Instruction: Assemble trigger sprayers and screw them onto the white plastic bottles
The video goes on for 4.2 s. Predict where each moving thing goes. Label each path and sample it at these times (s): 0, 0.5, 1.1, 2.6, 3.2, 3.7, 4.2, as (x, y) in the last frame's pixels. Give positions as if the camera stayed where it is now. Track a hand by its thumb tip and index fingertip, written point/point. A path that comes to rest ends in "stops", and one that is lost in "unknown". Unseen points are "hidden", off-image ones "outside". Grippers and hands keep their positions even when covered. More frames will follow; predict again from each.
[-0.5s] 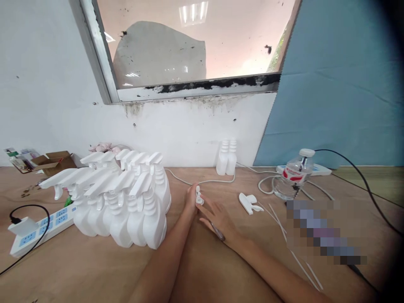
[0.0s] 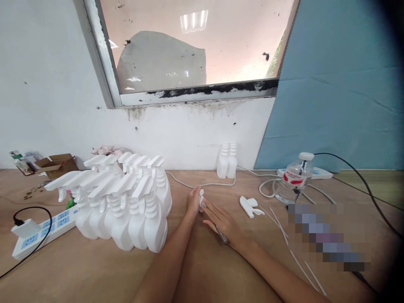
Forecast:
metal pick tool with dark handle: (220, 234) (235, 233) (255, 236) (185, 175) (270, 161) (278, 159) (277, 158)
white trigger sprayer head: (201, 200) (204, 197) (217, 200) (234, 210) stops
white plastic bottle: (164, 195) (164, 195) (164, 195) (171, 197) (225, 181) (227, 179) (225, 182)
white trigger sprayer head: (157, 162) (157, 162) (157, 162) (174, 166) (262, 143) (265, 150) (258, 149)
left hand: (200, 185)/(200, 192) (203, 190)/(200, 189) (220, 203)/(215, 190) unknown
right hand: (205, 218)/(199, 206) (221, 213)/(213, 205) (242, 219)/(235, 219) (174, 178)/(177, 172) (249, 155)/(260, 157) (259, 149)/(263, 157) (254, 151)/(253, 158)

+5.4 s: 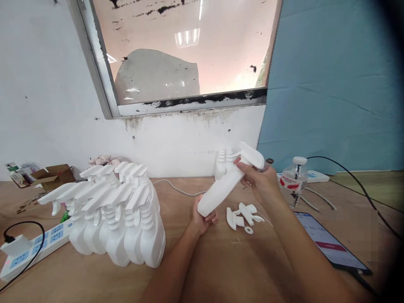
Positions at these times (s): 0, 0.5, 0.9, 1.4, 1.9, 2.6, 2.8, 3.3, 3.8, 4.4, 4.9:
metal pick tool with dark handle: (267, 164) (314, 165) (293, 206) (276, 238) (266, 240) (262, 241) (261, 244) (261, 254) (256, 252) (265, 246) (292, 216)
white plastic bottle: (218, 192) (219, 193) (203, 181) (210, 168) stops
white trigger sprayer head: (250, 157) (285, 145) (267, 185) (252, 216) (243, 225) (241, 224) (242, 219) (239, 222) (231, 229) (220, 225) (207, 221)
thin white dip tube: hidden (256, 170) (267, 212) (280, 259) (267, 258) (265, 263) (262, 264) (276, 287) (269, 290) (279, 292) (306, 270)
left hand: (200, 194)/(211, 210) (201, 195)/(211, 209) (198, 191)/(198, 189) (211, 182)/(203, 178) (218, 180)/(209, 177) (216, 185)/(216, 181) (216, 185)/(216, 179) (219, 201)/(225, 203) (231, 218)/(232, 224) (223, 211)/(221, 216) (206, 199)/(206, 210)
right hand: (237, 164)/(239, 162) (281, 157)/(269, 147) unknown

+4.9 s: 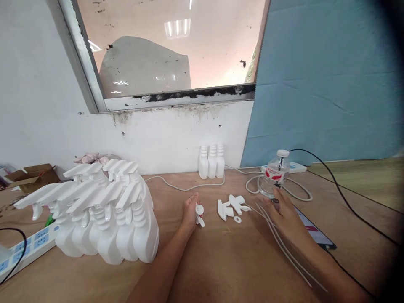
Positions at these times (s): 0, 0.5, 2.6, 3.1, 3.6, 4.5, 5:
metal pick tool with dark handle: (276, 205) (227, 207) (216, 229) (214, 236) (217, 236) (227, 235) (240, 227)
white trigger sprayer head: (199, 214) (198, 214) hidden (197, 209) (199, 211) (202, 214) (206, 205)
right hand: (266, 196)/(265, 192) (211, 202)/(212, 214) (202, 217)/(196, 214) (204, 220)/(193, 217) (205, 220)/(195, 218) (214, 219)/(206, 221) (230, 215)/(230, 224)

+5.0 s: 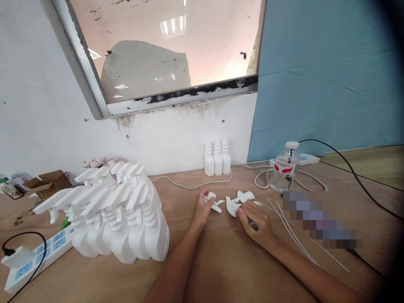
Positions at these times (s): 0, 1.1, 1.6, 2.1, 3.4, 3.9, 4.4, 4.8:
metal pick tool with dark handle: (251, 223) (220, 206) (155, 214) (248, 173) hidden hidden hidden (250, 232)
white plastic bottle: (156, 237) (156, 237) (155, 239) (205, 181) (220, 200) (222, 210) (179, 175) (193, 162)
white trigger sprayer head: (141, 195) (141, 195) (140, 196) (260, 165) (273, 195) (285, 215) (255, 210) (235, 207)
right hand: (240, 211)/(241, 220) (209, 199)/(205, 204) (143, 229)/(146, 193) (228, 171)/(236, 177) (252, 196)/(251, 189) (271, 187)/(264, 193) unknown

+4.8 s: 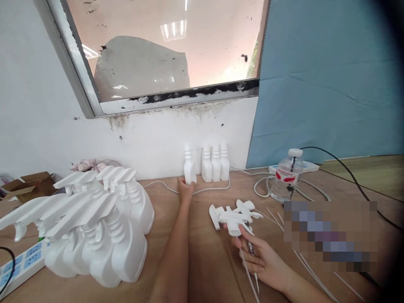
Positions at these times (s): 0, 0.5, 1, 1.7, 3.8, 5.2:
metal pick tool with dark handle: (252, 252) (247, 251) (246, 251) (247, 255) (221, 242) (277, 221)
white plastic bottle: (189, 167) (199, 167) stops
white trigger sprayer head: (235, 221) (230, 224) (229, 225) (231, 225) (211, 226) (189, 217)
thin white dip tube: (249, 274) (240, 268) (240, 271) (241, 274) hidden (313, 284)
left hand: (192, 181)/(186, 179) (204, 183)/(197, 180) (200, 183)/(199, 181) (200, 181)/(197, 173) (211, 215)/(212, 224) (183, 197)/(188, 209)
right hand: (236, 228)/(234, 235) (231, 230)/(226, 236) (231, 231)/(224, 236) (232, 231)/(224, 236) (206, 246)/(226, 253) (265, 205)/(262, 220)

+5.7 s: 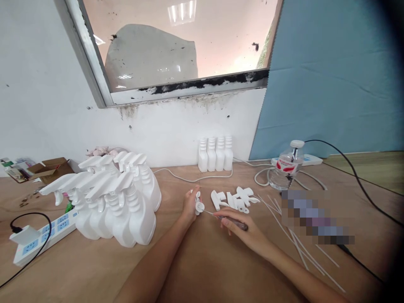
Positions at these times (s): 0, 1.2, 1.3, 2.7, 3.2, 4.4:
metal pick tool with dark handle: (234, 221) (231, 227) (233, 226) (235, 245) (281, 212) (261, 209)
white trigger sprayer head: (199, 205) (200, 207) (201, 208) (203, 207) (205, 202) (206, 199)
left hand: (198, 185)/(198, 196) (203, 187)/(200, 197) (205, 188)/(202, 198) (202, 187)/(203, 198) (208, 194)/(200, 189) (210, 199)/(209, 193)
right hand: (222, 218)/(213, 217) (221, 222)/(212, 219) (222, 221)/(212, 220) (223, 229)/(210, 219) (266, 200)/(254, 197) (249, 200)/(244, 207)

